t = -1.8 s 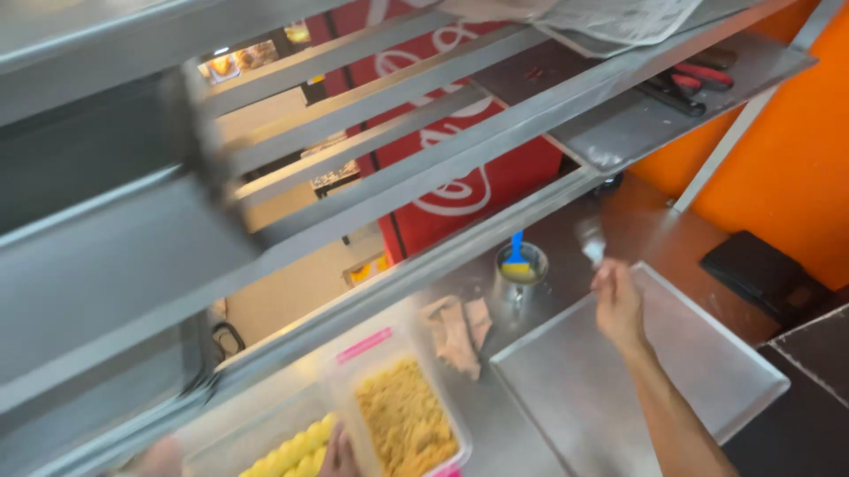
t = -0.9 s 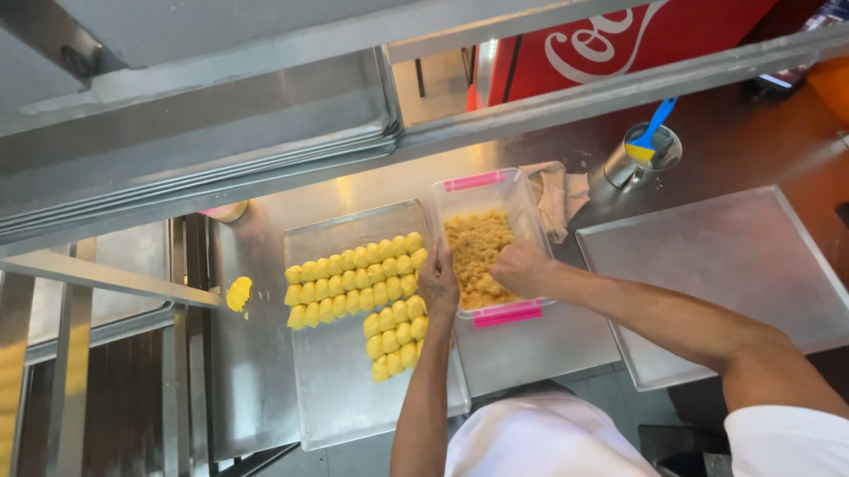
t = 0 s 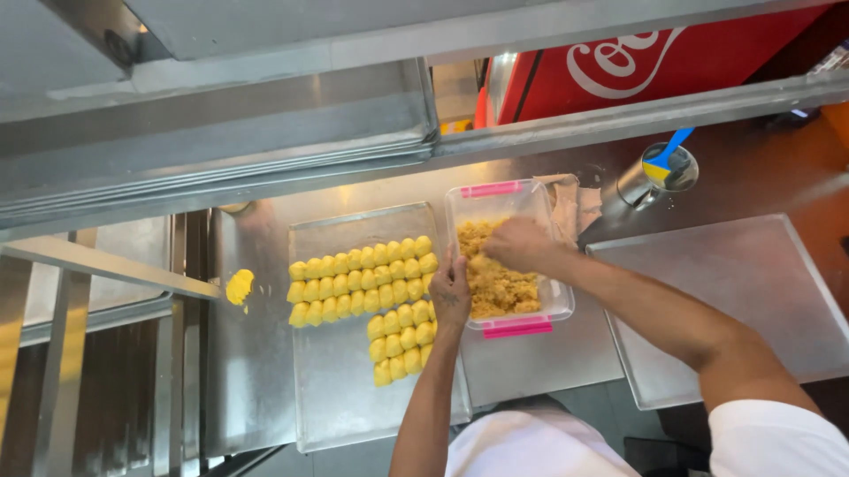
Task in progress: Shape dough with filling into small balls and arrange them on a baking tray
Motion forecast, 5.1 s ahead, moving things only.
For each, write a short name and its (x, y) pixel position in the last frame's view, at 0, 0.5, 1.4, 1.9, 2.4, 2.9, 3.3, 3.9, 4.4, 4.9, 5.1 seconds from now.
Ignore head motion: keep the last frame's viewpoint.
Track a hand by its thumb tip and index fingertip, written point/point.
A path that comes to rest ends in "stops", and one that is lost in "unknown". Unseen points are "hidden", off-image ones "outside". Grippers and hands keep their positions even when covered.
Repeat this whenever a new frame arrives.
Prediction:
metal fork: hidden hidden hidden hidden hidden hidden hidden (511, 309) (536, 320) (527, 316) (521, 303)
right hand: (497, 253)/(503, 255) (514, 261)/(520, 260) (522, 271)/(532, 279) (516, 271)/(511, 268) (517, 280)/(515, 276) (508, 278)/(514, 281) (503, 276)/(505, 278) (522, 323)/(519, 316) (566, 364)/(553, 339) (557, 339)/(542, 329) (553, 343)/(541, 333)

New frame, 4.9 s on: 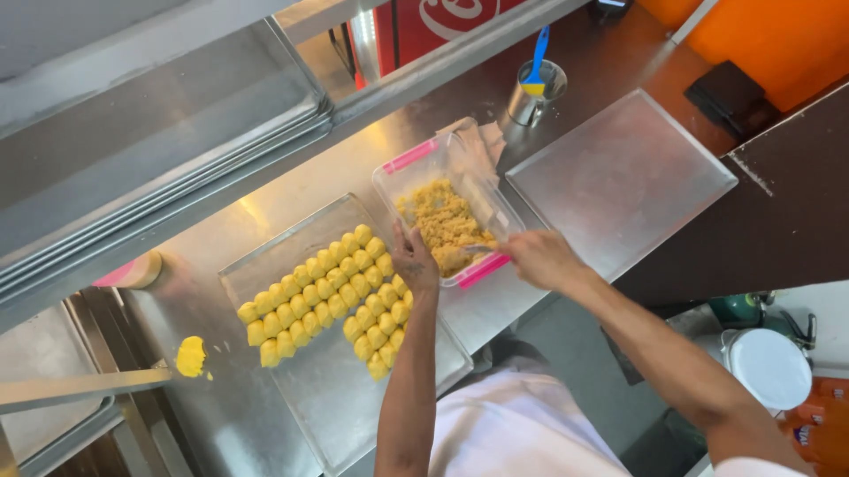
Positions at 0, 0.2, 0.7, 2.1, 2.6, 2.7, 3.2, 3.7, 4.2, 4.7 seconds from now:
metal fork: (483, 248) (472, 238) (475, 262) (606, 72) (584, 57) (585, 59) (586, 70) (588, 81) stops
clear filling tub with pink clips: (446, 215) (446, 213) (448, 212) (460, 202) stops
yellow dough ball: (353, 329) (353, 329) (353, 329) (353, 329) (353, 329) (353, 329) (363, 320) (382, 290) (499, 259) (492, 293)
right hand: (516, 257)/(501, 255) (514, 262)/(501, 258) (503, 281)/(481, 270) (602, 100)/(600, 90) (574, 68)/(585, 73) (581, 72)/(590, 70) (671, 198)/(671, 187) (543, 222)/(532, 211) (511, 268)/(495, 240) (495, 297)/(491, 290)

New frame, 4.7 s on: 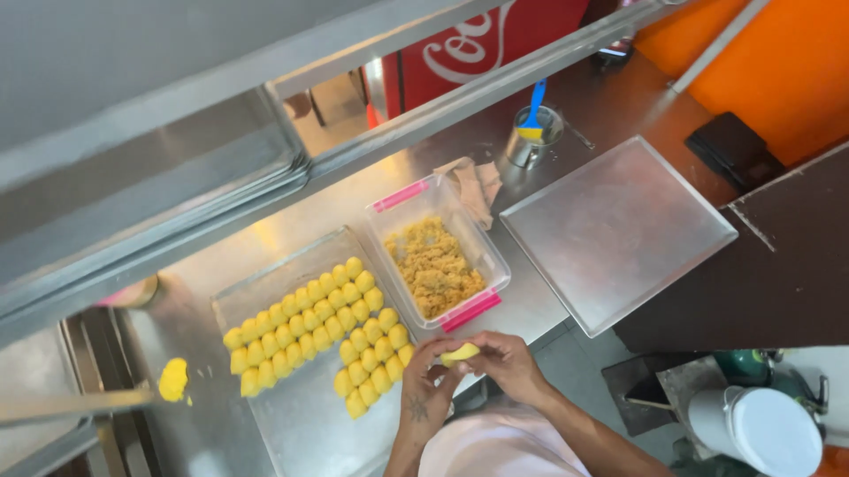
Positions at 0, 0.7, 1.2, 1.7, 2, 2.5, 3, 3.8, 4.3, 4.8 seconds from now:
yellow dough ball: (460, 354) (425, 265) (431, 265) (437, 266) (429, 262) (430, 259) (413, 263) (445, 224) (426, 235) (438, 233)
left hand: (459, 358)/(458, 345) (421, 323)/(398, 309) (395, 319)/(375, 300) (401, 322)/(384, 305) (389, 331)/(373, 314) (400, 301)/(382, 284) (392, 298)/(380, 281) (445, 233)/(439, 212) (436, 259)/(414, 216) (451, 252)/(428, 211)
right hand: (462, 359)/(459, 351) (428, 273)/(439, 266) (439, 272)/(434, 263) (458, 286)/(448, 267) (445, 271)/(432, 261) (440, 269)/(432, 256) (428, 278)/(417, 266) (450, 234)/(452, 224) (435, 240)/(431, 223) (445, 223)/(445, 220)

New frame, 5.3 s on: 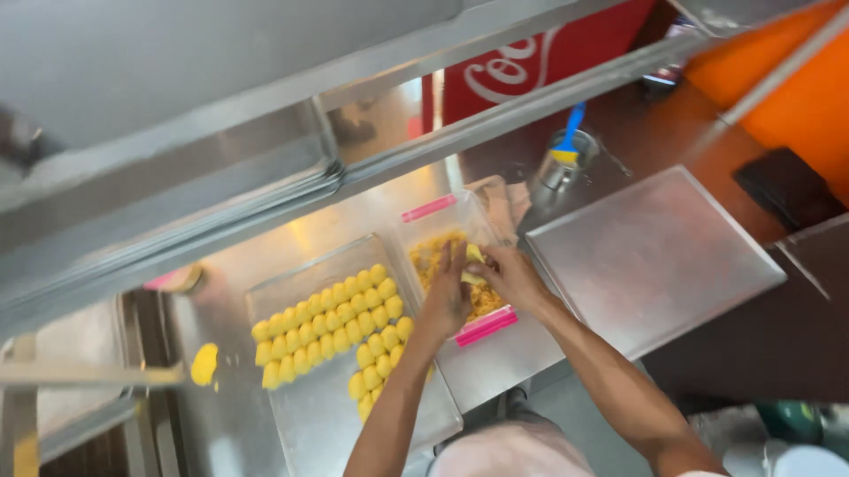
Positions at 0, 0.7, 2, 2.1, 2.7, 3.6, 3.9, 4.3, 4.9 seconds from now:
yellow dough ball: (472, 261) (562, 327) (552, 331) (551, 335) (544, 346) (544, 346) (556, 247) (569, 251) (564, 244)
left hand: (468, 287)/(463, 245) (559, 328)/(559, 324) (555, 337)/(548, 329) (550, 333)/(546, 331) (467, 403)/(460, 387) (556, 347)/(543, 338) (556, 348)/(544, 343) (566, 353)/(551, 346) (377, 416)/(355, 411)
right hand: (475, 273)/(478, 261) (568, 334)/(563, 327) (595, 309)/(588, 295) (587, 310)/(583, 294) (543, 301)/(534, 296) (591, 265)/(591, 243) (566, 259)/(555, 228) (577, 253)/(566, 238) (565, 254)/(565, 230)

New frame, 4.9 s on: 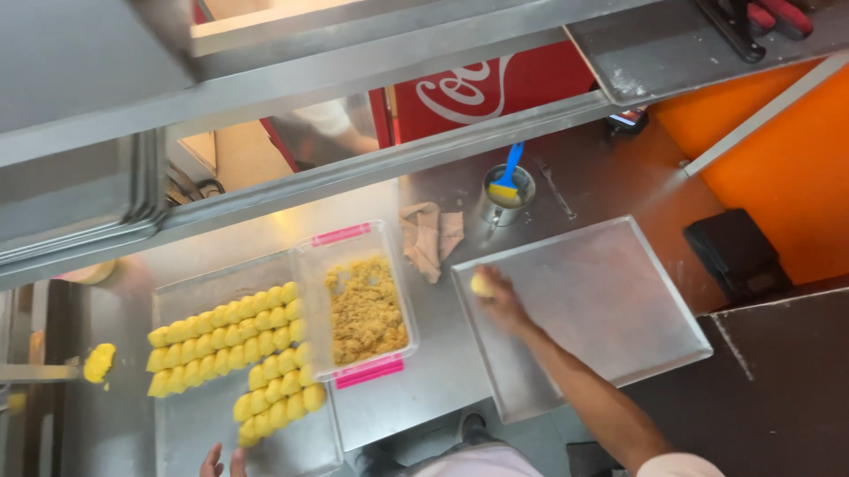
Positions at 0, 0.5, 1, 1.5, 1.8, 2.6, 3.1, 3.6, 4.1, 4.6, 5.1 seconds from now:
yellow dough ball: (244, 408) (245, 409) (269, 412) (328, 393) (346, 296) (354, 306) (346, 290) (353, 278) (349, 291) (426, 394) (449, 368)
left hand: (261, 440)/(241, 431) (241, 414)/(234, 403) (260, 423)/(260, 401) (272, 424)/(270, 398) (292, 393)/(276, 364) (305, 377)/(293, 348) (295, 278)/(317, 272) (345, 290)/(345, 263) (336, 321)/(337, 276) (423, 401)/(419, 389) (449, 379)/(443, 357)
right hand: (475, 297)/(482, 270) (494, 364)/(502, 352) (282, 436)/(286, 392) (331, 397)/(327, 381) (350, 312)/(348, 304) (361, 317)/(354, 310) (344, 308)/(342, 290) (358, 286)/(365, 278) (352, 301)/(360, 289) (437, 388)/(439, 372) (455, 384)/(450, 363)

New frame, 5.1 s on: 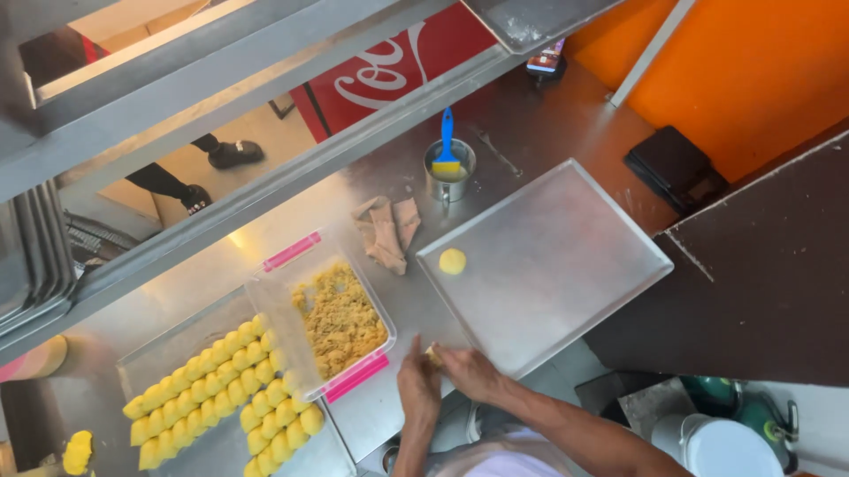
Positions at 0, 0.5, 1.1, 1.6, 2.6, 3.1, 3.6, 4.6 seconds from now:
yellow dough ball: (432, 352) (427, 358) (417, 383) (387, 405) (482, 230) (479, 239) (454, 256) (428, 269)
yellow dough ball: (253, 470) (253, 470) (253, 470) (253, 470) (253, 470) (253, 470) (260, 468) (277, 444)
left hand: (435, 363)/(424, 344) (428, 379)/(417, 363) (427, 376)/(429, 372) (368, 430)/(381, 419) (473, 355)/(483, 344) (429, 392)/(430, 377) (255, 457)/(245, 452) (309, 436)/(303, 412)
right hand: (441, 367)/(431, 348) (434, 370)/(429, 372) (434, 377)/(430, 372) (397, 333)/(397, 317) (489, 273)/(490, 244) (486, 255)/(469, 233) (463, 259)/(461, 235) (300, 455)/(287, 412)

